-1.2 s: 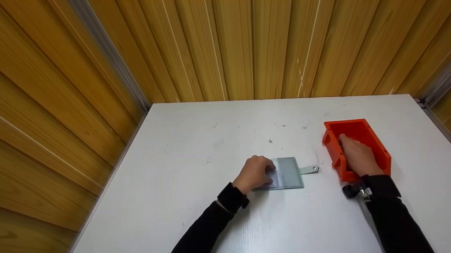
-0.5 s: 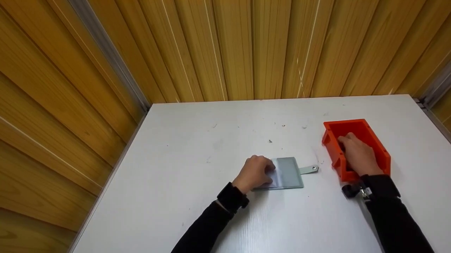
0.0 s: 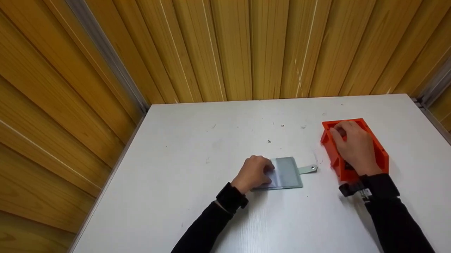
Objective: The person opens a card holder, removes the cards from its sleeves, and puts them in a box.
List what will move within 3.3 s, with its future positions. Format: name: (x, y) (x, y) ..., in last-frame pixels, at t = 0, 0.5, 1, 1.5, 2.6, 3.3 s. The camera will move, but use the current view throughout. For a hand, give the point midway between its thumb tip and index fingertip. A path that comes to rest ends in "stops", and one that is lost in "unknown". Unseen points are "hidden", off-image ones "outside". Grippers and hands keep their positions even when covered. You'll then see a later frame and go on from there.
left hand: (275, 177) (275, 176) (275, 177) (274, 175) (267, 175) (266, 173)
right hand: (336, 133) (291, 169) (293, 174) stops

